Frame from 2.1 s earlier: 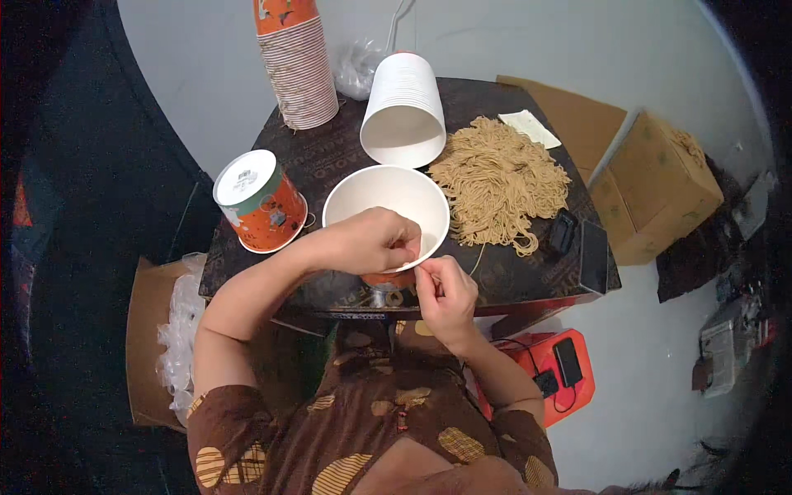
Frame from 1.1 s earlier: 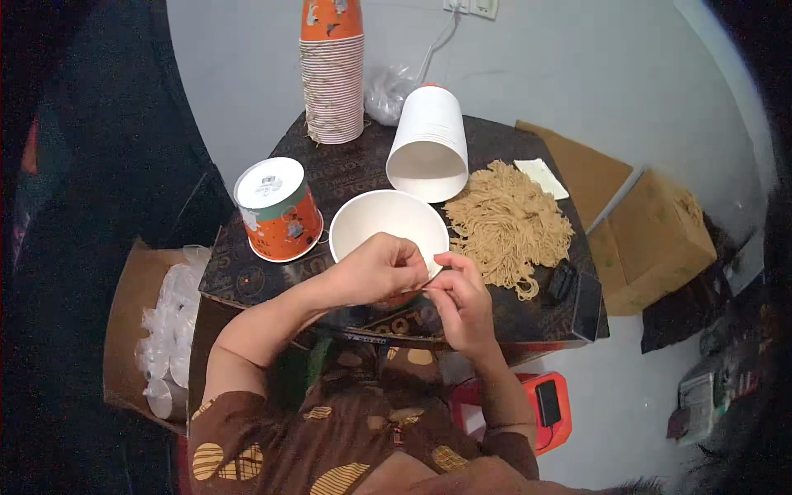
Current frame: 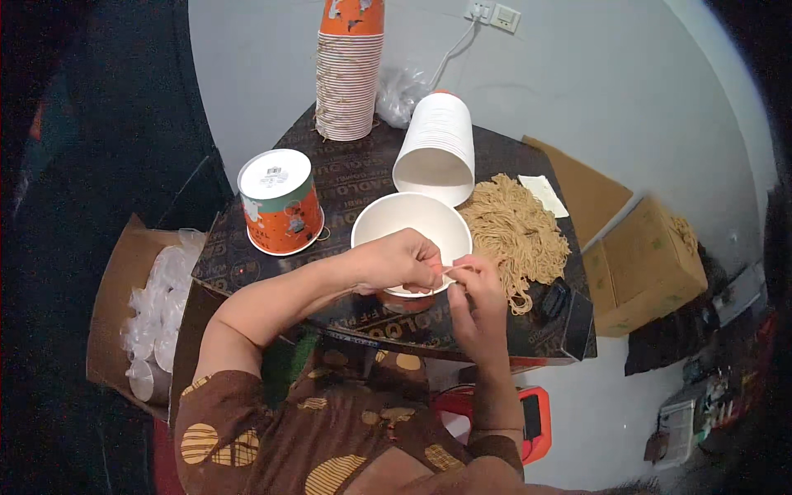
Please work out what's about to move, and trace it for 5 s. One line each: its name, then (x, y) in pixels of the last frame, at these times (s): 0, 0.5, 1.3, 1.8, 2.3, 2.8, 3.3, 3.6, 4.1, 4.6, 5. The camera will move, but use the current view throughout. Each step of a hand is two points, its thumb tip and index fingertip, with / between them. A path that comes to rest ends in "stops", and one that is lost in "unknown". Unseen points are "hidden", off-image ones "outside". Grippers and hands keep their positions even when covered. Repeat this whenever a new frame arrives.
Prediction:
piece of tan twine: (448, 270) (447, 276) (437, 281) (434, 284) (430, 286) (435, 282) (427, 297) (427, 296) (427, 294) (424, 295) (439, 309)
left hand: (436, 286)/(434, 287) (433, 290)/(433, 290) (425, 292)/(424, 286) (421, 287)/(425, 282) (419, 281)/(417, 277) (418, 273)/(414, 268) (413, 300)/(414, 294) (417, 296)/(417, 292) (418, 290)/(422, 287) (416, 299)/(418, 294) (414, 288)/(413, 287)
right hand: (456, 286)/(450, 274) (443, 290)/(448, 282) (444, 289)/(443, 278) (438, 288)/(435, 274) (435, 295)/(437, 290) (431, 301)/(436, 296) (433, 294)/(438, 290) (431, 297)/(434, 293) (430, 297)/(433, 294) (430, 296)/(430, 296) (438, 315)/(440, 313)

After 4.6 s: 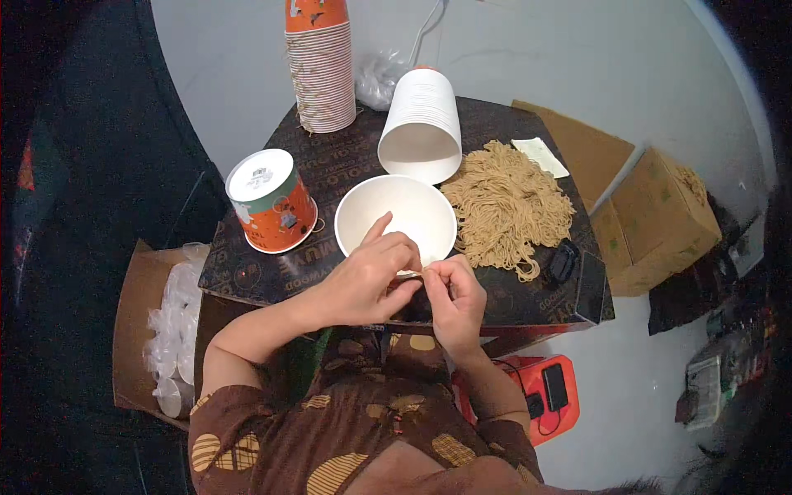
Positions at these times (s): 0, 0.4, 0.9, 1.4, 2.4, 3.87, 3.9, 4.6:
orange paper bucket with white inside: (396, 230) (399, 232) (411, 235) (345, 222) (379, 233) (377, 232) (377, 232) (409, 247)
piece of tan twine: (418, 272) (435, 284) (435, 286) (423, 290) (445, 273) (435, 258) (435, 263) (433, 246)
left hand: (410, 277)/(410, 271) (406, 267)/(405, 266) (355, 249)/(382, 243) (372, 258)/(366, 246) (440, 329)/(436, 332) (379, 274)/(382, 265) (383, 274)/(385, 264) (388, 238)/(393, 236)
right hand: (425, 273)/(426, 273) (435, 291)/(437, 289) (453, 297)/(452, 296) (444, 358)/(442, 357) (484, 308)/(470, 304) (482, 338)/(483, 335) (475, 333)/(477, 332) (459, 296)/(457, 300)

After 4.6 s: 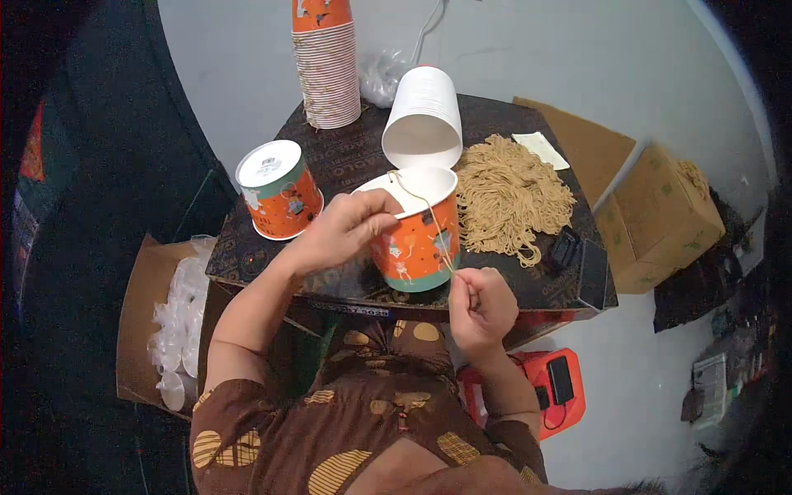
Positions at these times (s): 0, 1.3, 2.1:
piece of tan twine: (436, 225) (431, 207) (427, 206)
left hand: (392, 218)/(397, 218) (377, 243)/(391, 239) (391, 253)/(398, 242)
right hand: (461, 274)/(459, 277) (424, 261)/(426, 256) (420, 257)/(422, 257)

